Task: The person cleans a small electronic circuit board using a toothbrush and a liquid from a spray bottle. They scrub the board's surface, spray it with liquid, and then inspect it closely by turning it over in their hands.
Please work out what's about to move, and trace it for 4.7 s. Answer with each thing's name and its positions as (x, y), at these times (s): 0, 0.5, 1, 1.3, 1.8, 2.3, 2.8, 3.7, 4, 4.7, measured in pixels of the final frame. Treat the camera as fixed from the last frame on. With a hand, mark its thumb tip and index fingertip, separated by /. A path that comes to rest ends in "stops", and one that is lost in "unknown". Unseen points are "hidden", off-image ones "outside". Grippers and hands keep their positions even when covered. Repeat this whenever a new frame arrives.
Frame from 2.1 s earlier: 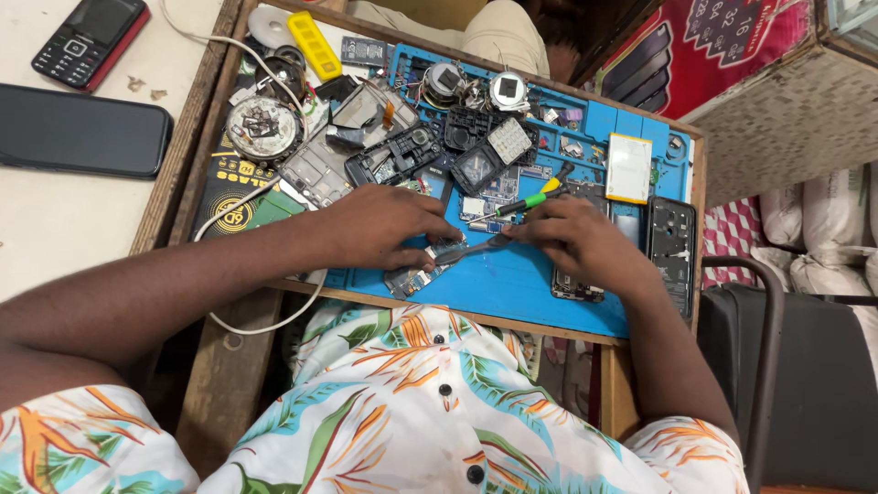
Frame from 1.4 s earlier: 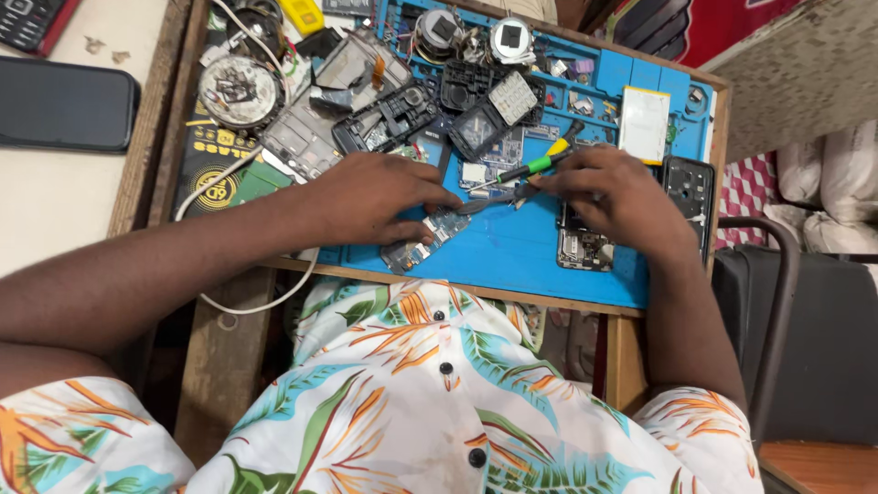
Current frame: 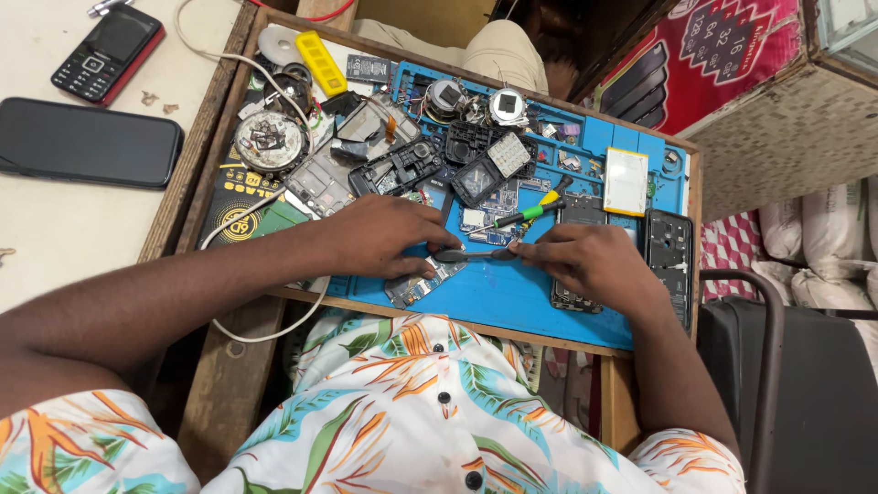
grey toothbrush: (505, 254) (499, 268) (522, 260) (524, 264) (513, 276) (500, 269) (514, 277) (506, 246) (510, 244) (523, 235)
right hand: (545, 266)/(518, 252) (539, 287)/(514, 268) (544, 280)/(535, 264) (553, 284)/(537, 266) (548, 301)/(530, 284) (532, 295)/(506, 269) (542, 304)/(529, 280) (550, 256)/(514, 234) (550, 253)/(519, 237) (553, 245)/(523, 227)

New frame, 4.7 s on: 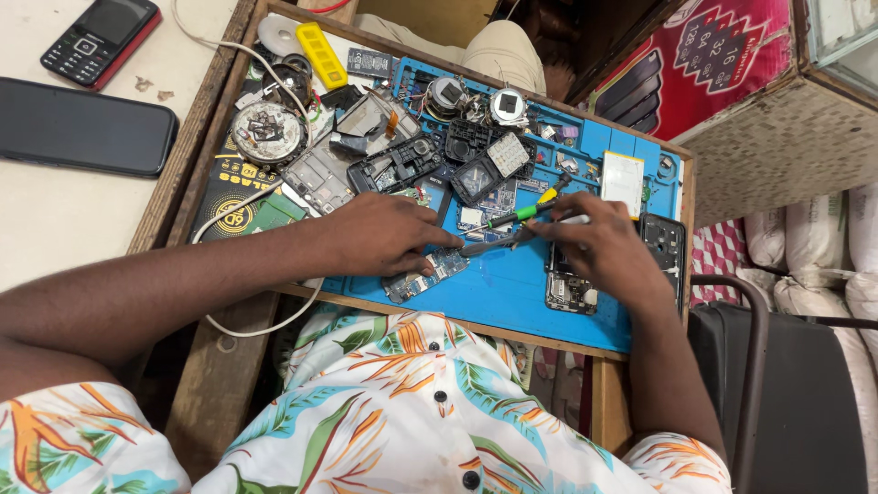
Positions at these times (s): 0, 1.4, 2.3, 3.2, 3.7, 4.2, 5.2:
grey toothbrush: (523, 236) (508, 250) (521, 246) (521, 244) (504, 251) stops
right hand: (552, 247)/(523, 228) (545, 264)/(512, 244) (555, 255)/(522, 234) (555, 259)/(521, 235) (548, 264)/(513, 242) (553, 267)/(514, 241) (558, 263)/(516, 239)

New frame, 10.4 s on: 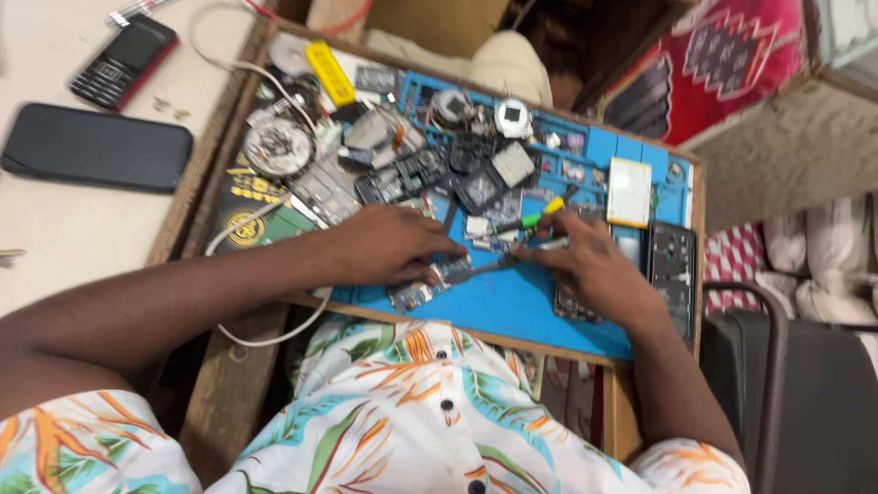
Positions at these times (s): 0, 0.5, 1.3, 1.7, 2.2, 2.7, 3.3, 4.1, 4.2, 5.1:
grey toothbrush: (509, 259) (510, 256) (513, 283) (502, 302) (497, 308) (494, 295) (508, 293) (503, 293) (498, 294) (510, 302)
right hand: (564, 276)/(519, 248) (564, 273)/(515, 247) (553, 308)/(517, 280) (535, 339)/(510, 296) (523, 345)/(501, 300) (524, 325)/(504, 294) (538, 313)/(514, 288) (545, 341)/(515, 292) (531, 334)/(513, 291) (533, 336)/(518, 295)

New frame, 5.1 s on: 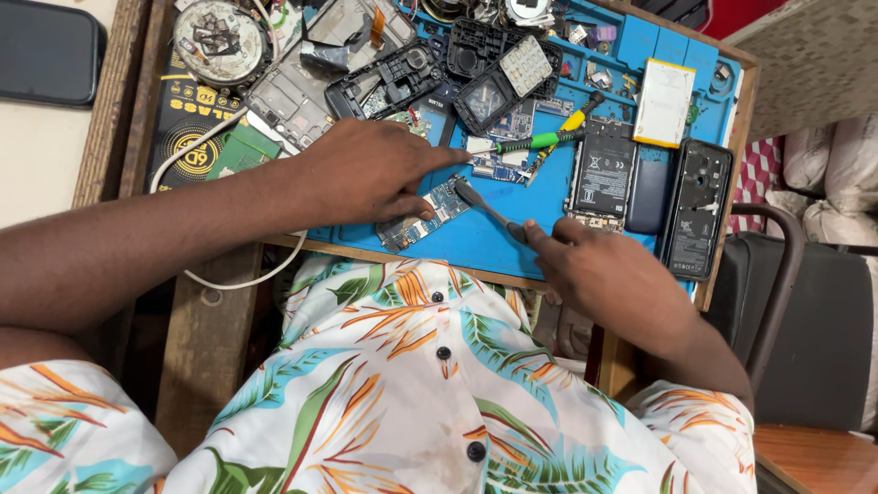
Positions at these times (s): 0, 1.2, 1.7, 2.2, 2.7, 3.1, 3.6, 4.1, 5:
grey toothbrush: (517, 232) (540, 199) (526, 216) (534, 207) (541, 174) (531, 174) (534, 166) stops
right hand: (540, 271)/(528, 225) (567, 238)/(553, 198) (549, 245)/(531, 211) (572, 235)/(541, 201) (584, 185)/(550, 162) (577, 184)/(544, 163) (583, 185)/(547, 154) (582, 180)/(549, 152) (571, 168)/(544, 147)

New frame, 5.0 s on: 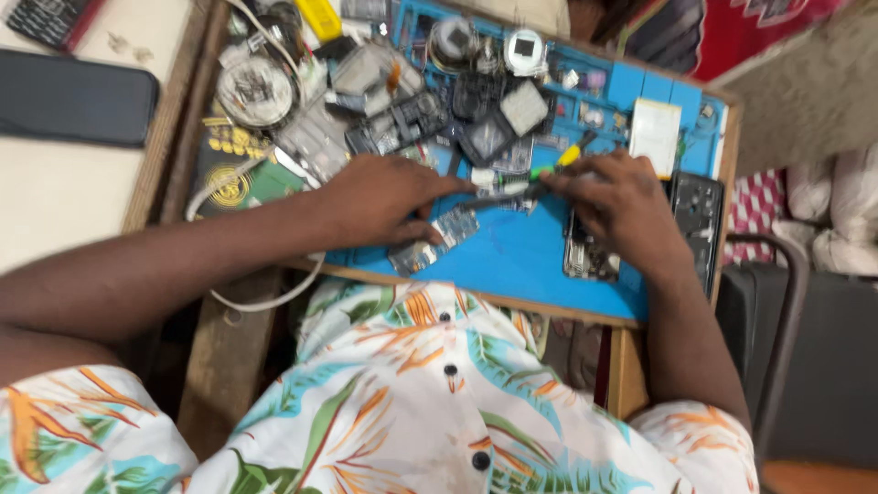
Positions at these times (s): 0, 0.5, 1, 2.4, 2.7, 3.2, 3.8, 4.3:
grey toothbrush: (532, 192) (535, 187) (536, 189) (527, 198) (525, 195) (514, 220) (513, 233) (526, 225)
left hand: (437, 247)/(473, 186) (434, 241)/(467, 182) (434, 238)/(471, 180) (436, 245)/(474, 181) (430, 240)/(475, 179) (435, 240)/(474, 178) (431, 236)/(458, 201) (435, 238)/(461, 202)
right hand: (566, 196)/(540, 178) (567, 196)/(544, 176) (566, 197)/(540, 176) (566, 219)/(533, 185) (565, 214)/(534, 182) (539, 244)/(525, 221) (545, 251)/(530, 230) (550, 242)/(535, 220)

